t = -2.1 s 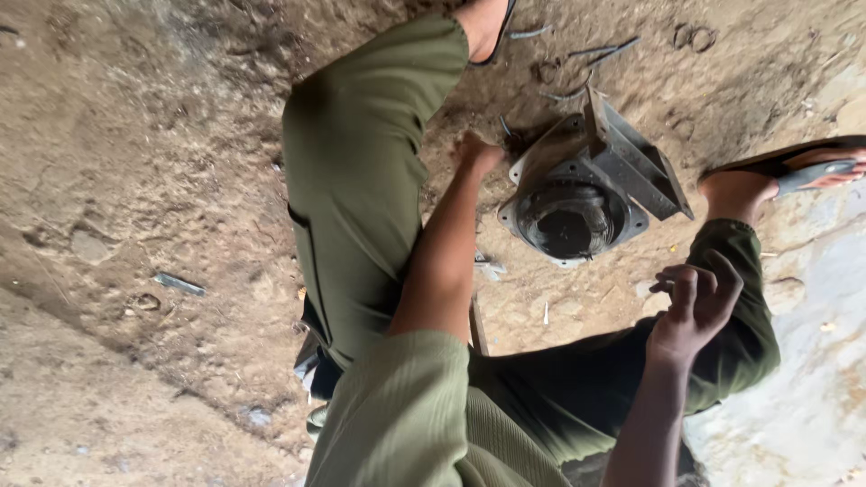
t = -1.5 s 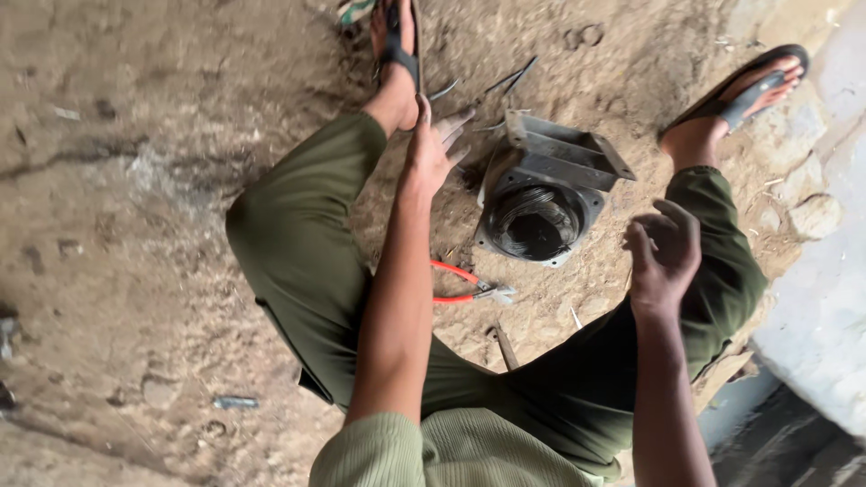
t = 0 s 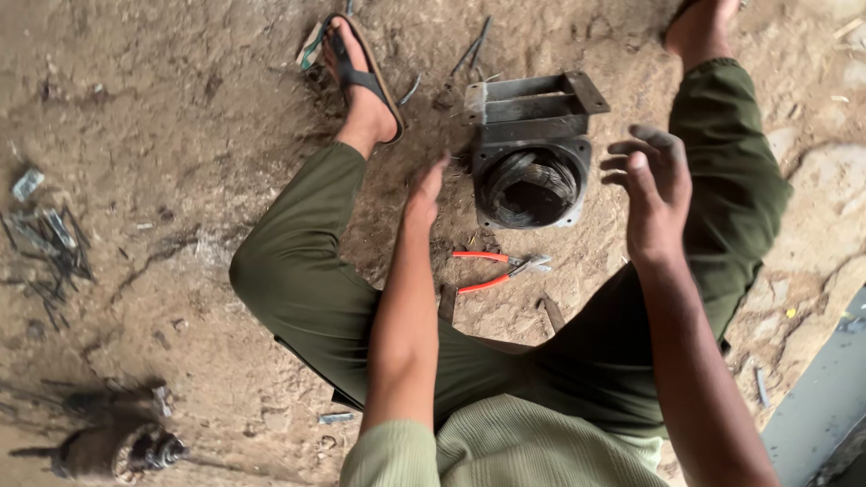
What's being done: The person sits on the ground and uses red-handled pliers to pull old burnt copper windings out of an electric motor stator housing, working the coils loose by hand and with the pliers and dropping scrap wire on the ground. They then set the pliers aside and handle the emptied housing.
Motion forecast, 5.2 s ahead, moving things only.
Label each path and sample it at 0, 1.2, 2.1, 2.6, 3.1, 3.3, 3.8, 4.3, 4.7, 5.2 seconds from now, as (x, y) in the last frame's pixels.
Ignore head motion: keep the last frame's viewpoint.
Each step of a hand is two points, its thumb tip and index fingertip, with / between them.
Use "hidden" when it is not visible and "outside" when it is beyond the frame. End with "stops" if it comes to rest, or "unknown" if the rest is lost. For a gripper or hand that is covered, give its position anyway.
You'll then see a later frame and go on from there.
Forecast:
left hand: (450, 149)/(437, 152) (443, 132)/(465, 142) (418, 114)/(426, 129) (447, 136)/(443, 127) (440, 130)/(446, 120) (488, 211)/(503, 176) outside/(709, 439) outside (688, 375)/(695, 370) (602, 331)/(606, 319)
right hand: (636, 155)/(639, 132) (619, 166)/(627, 123) (652, 150)/(634, 111) (672, 149)/(648, 117) (725, 157)/(683, 132) (855, 207)/(799, 175) outside/(846, 326) (736, 375)/(731, 356) (643, 397)/(643, 394) (603, 381)/(602, 368)

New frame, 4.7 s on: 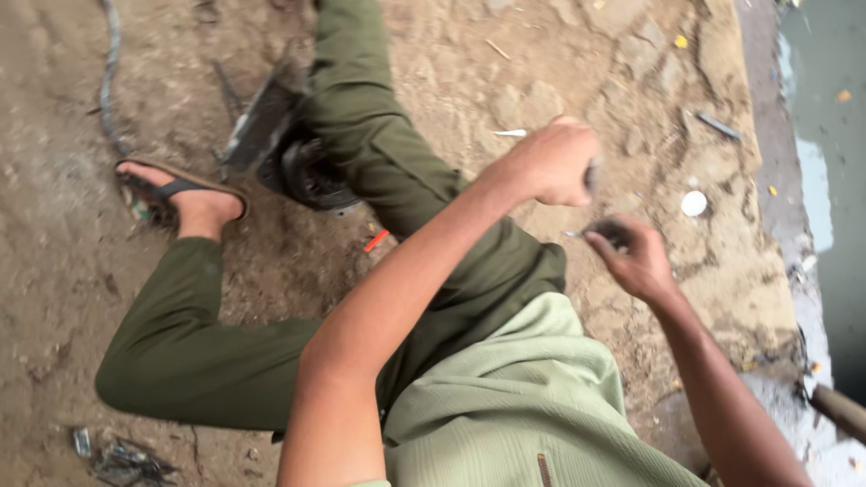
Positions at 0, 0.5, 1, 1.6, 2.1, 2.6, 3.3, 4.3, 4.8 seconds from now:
left hand: (577, 197)/(583, 186) (520, 210)/(520, 196) (542, 207)/(528, 185) (544, 197)/(530, 178) (541, 188)/(538, 175) (554, 179)/(544, 163) (559, 180)/(550, 170) (555, 166)/(550, 165) (554, 209)/(550, 197)
right hand: (588, 238)/(590, 234) (543, 254)/(534, 244) (543, 254)/(538, 245) (545, 248)/(535, 241) (526, 241)/(520, 237) (528, 243)/(522, 235) (551, 240)/(547, 234) (544, 232)/(543, 231) (571, 232)/(566, 220)

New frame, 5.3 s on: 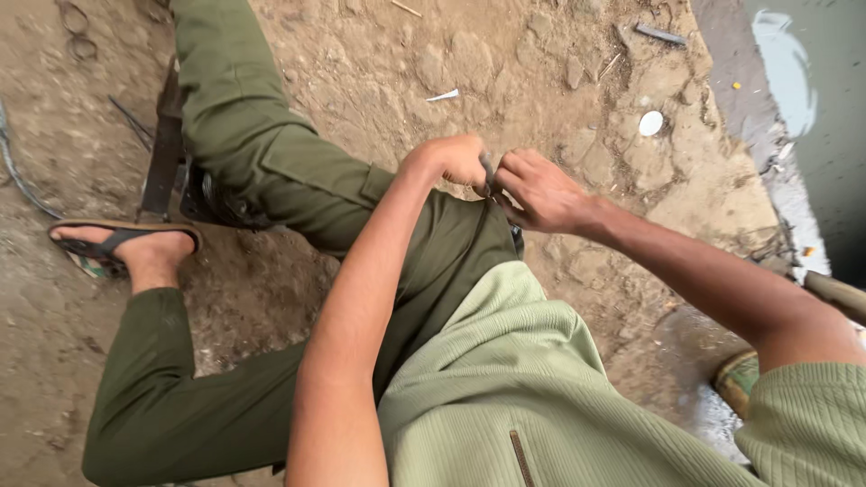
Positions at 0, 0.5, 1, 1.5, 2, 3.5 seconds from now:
left hand: (482, 195)/(478, 182) (467, 206)/(473, 194) (439, 193)/(446, 181) (432, 188)/(439, 183) (452, 194)/(454, 182) (437, 186)/(445, 182)
right hand: (504, 204)/(505, 188) (493, 209)/(497, 190) (478, 214)/(470, 198) (472, 211)/(462, 198) (482, 207)/(479, 194) (476, 214)/(470, 200)

